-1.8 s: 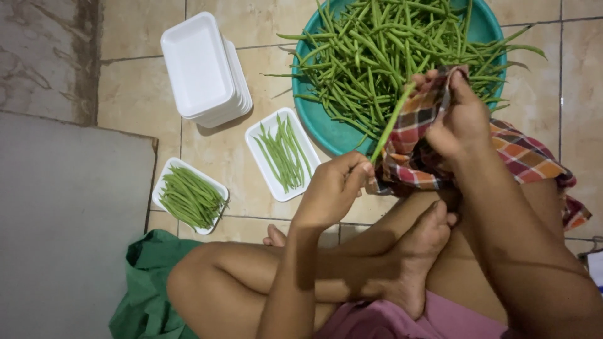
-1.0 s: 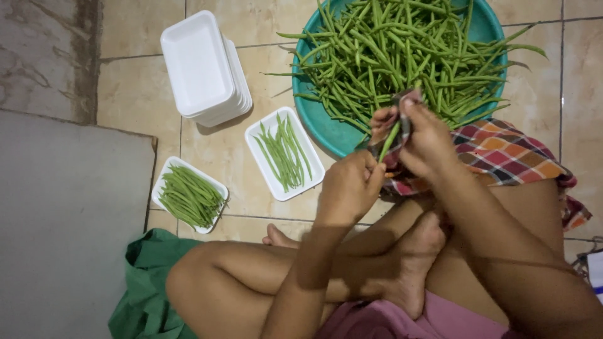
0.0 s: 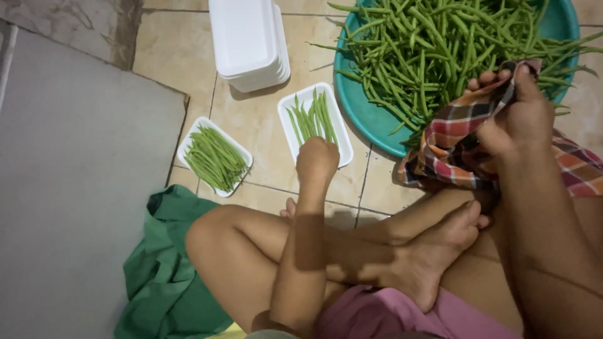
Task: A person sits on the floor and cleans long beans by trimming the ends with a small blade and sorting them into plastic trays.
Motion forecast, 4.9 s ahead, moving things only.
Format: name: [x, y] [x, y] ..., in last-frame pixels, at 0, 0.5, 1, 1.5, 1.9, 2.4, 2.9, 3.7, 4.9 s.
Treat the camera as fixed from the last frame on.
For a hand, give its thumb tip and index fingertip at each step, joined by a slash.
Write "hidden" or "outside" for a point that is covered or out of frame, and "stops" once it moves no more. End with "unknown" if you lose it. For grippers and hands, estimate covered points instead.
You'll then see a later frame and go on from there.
plaid cloth: [457, 141] [457, 140] [464, 142] [522, 154] [532, 154] [535, 151] [535, 152] [541, 152] [546, 154]
green bean: hidden hidden hidden [383, 87] [418, 101] [444, 113] [431, 124] [433, 159] [363, 123]
left hand: [327, 147]/[329, 158] [350, 133]/[347, 137] [380, 110]/[382, 107] [377, 128]/[377, 123] [406, 144]/[404, 141] [420, 151]/[422, 148] [413, 150]/[418, 148] [399, 129]/[402, 126] [323, 105]/[323, 100]
right hand: [526, 65]/[509, 78] [509, 66]/[493, 78] [499, 75]/[481, 86] [453, 97]/[426, 96] [411, 119]/[404, 129] [494, 70]/[475, 79] [450, 93]/[437, 102] [427, 105]/[432, 137] [402, 142]/[411, 167]

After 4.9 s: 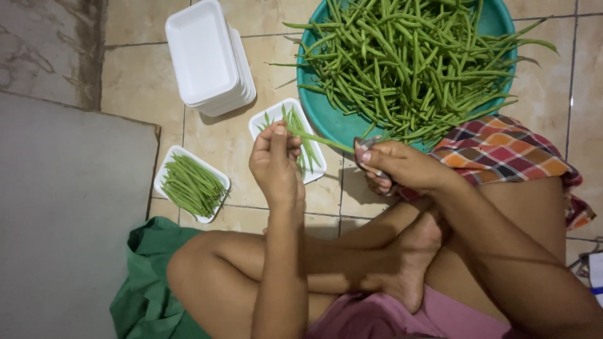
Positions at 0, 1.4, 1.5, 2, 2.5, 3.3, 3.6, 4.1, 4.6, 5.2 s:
plaid cloth: [490, 153] [483, 150] [485, 151] [409, 152] [410, 150] [493, 153] [488, 153] stops
green bean: [322, 140] [398, 135] [394, 136] [263, 146] [265, 150] hidden hidden hidden hidden hidden
green bean: hidden hidden hidden hidden hidden hidden [320, 89] [380, 137] [369, 139] [390, 143]
left hand: [281, 128]/[281, 123] [374, 171]/[373, 168] [364, 172]/[367, 168] [276, 171]/[279, 171] [283, 185]/[289, 193] [352, 124]/[355, 118] [340, 120]/[336, 116] [379, 156]/[377, 148] [361, 158]/[362, 152] [380, 170]/[383, 170]
right hand: [362, 155]/[374, 177] [431, 86]/[416, 97] [432, 88]/[416, 100] [442, 85]/[428, 99] [446, 85]/[430, 98] [443, 86]/[418, 91] [442, 85]/[414, 89] [389, 113]/[370, 114] [362, 137]/[354, 137] [402, 103]/[392, 122]

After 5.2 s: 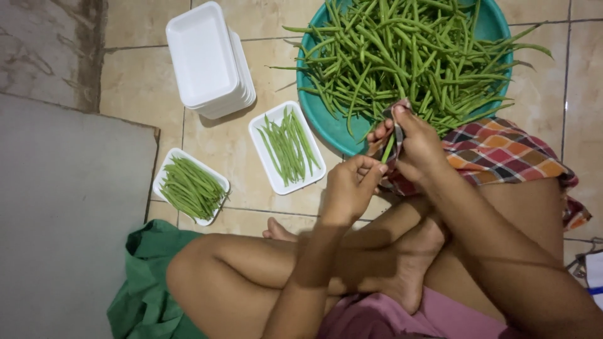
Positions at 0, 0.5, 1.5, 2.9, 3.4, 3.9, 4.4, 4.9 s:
plaid cloth: [485, 154] [503, 153] [487, 152] [483, 151] [481, 156] [479, 161] [476, 164] [464, 165]
green bean: [390, 143] [394, 129] [400, 137] [387, 134] [372, 174] [342, 155] [336, 149] [263, 143]
left hand: [380, 170]/[382, 170] [368, 170]/[372, 169] [374, 170]/[383, 174] [369, 163]/[377, 166] [346, 144]/[347, 136] [311, 133]/[315, 128] [301, 129]/[306, 125] [262, 141]/[260, 141]
right hand: [402, 103]/[392, 123] [469, 70]/[449, 85] [432, 86]/[418, 99] [402, 107]/[382, 106] [358, 150]/[362, 170] [356, 160]/[361, 180] [360, 158]/[364, 178] [366, 153]/[371, 173]

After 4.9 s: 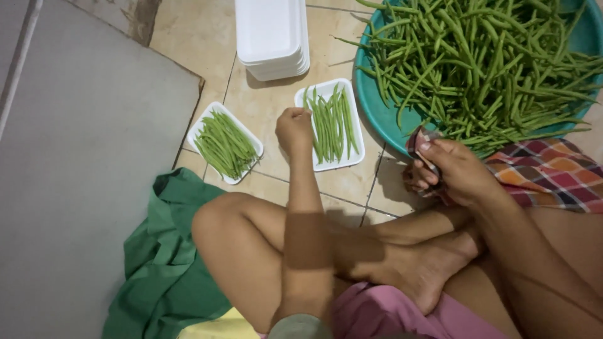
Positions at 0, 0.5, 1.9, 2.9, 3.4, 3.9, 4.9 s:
plaid cloth: [532, 174] [536, 176] [548, 172] [555, 168] [580, 170] [548, 170] [551, 169]
green bean: hidden hidden [448, 116] [435, 147] [465, 128] [432, 158] [456, 131]
left hand: [308, 113]/[305, 112] [327, 105]/[320, 99] [433, 154]/[433, 143] [434, 156]/[432, 148] [415, 136]/[418, 127] [424, 140]/[426, 129] [445, 164]/[441, 167]
right hand: [422, 142]/[422, 164] [418, 144]/[418, 167] [444, 112]/[428, 122] [437, 106]/[436, 127] [545, 76]/[517, 85] [435, 122]/[431, 134] [464, 102]/[448, 113]

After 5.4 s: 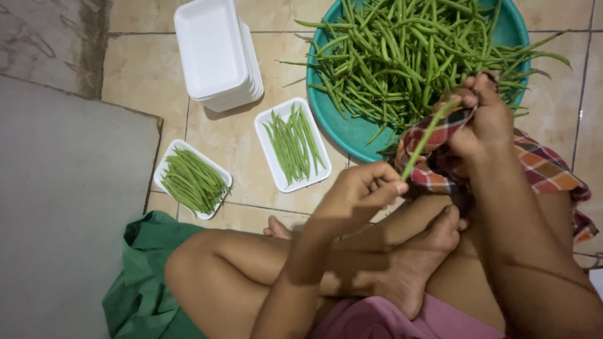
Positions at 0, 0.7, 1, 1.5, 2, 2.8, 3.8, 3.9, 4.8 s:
plaid cloth: [448, 151] [495, 161] [495, 162] [434, 154] [426, 157] [423, 158] [490, 163] [488, 162] [497, 156]
green bean: [424, 139] [395, 113] [411, 135] [332, 108] [273, 131] hidden hidden hidden hidden
green bean: hidden hidden hidden hidden hidden hidden [364, 100] [364, 101] [410, 135]
left hand: [403, 190]/[402, 196] [383, 159]/[384, 164] [390, 170]/[393, 175] [331, 147]/[336, 145] [283, 170]/[286, 173] [297, 158]/[295, 165] [368, 116]/[368, 117] [366, 121]/[369, 124] [384, 173]/[385, 167]
right hand: [488, 74]/[476, 82] [383, 124]/[380, 144] [432, 97]/[416, 113] [469, 82]/[457, 96] [466, 85]/[454, 98] [461, 86]/[446, 98] [433, 95]/[408, 96] [404, 111]/[386, 111] [438, 82]/[427, 96]

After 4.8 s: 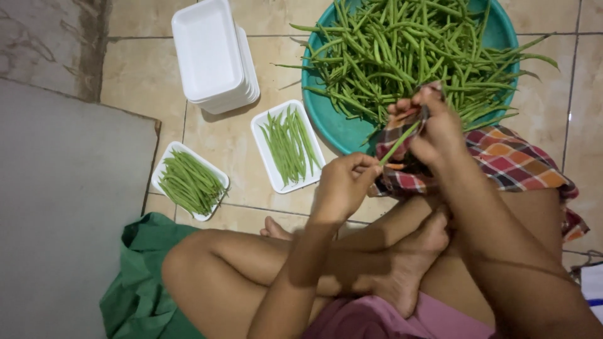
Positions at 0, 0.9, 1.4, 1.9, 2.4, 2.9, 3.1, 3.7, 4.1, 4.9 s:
plaid cloth: [488, 158] [486, 160] [485, 160] [490, 161] [413, 160] [411, 161] [412, 162] [488, 166] [478, 166] [485, 169]
green bean: [403, 137] [386, 129] [387, 131] [395, 134] [280, 127] [279, 139] hidden hidden hidden hidden
green bean: hidden hidden hidden hidden hidden hidden hidden hidden [356, 109] [373, 141]
left hand: [378, 175]/[379, 169] [378, 161]/[373, 157] [379, 162]/[377, 161] [372, 168]/[374, 167] [285, 150]/[287, 150] [288, 172]/[290, 175] [302, 153]/[300, 152] [343, 112]/[343, 108] [348, 136]/[348, 130] [367, 164]/[369, 151]
right hand: [431, 86]/[420, 99] [388, 120]/[374, 122] [388, 115]/[376, 125] [413, 100]/[401, 112] [440, 92]/[429, 106] [442, 91]/[431, 105] [438, 90]/[428, 104] [435, 93]/[421, 105] [418, 102]/[396, 106] [368, 138]/[360, 151]

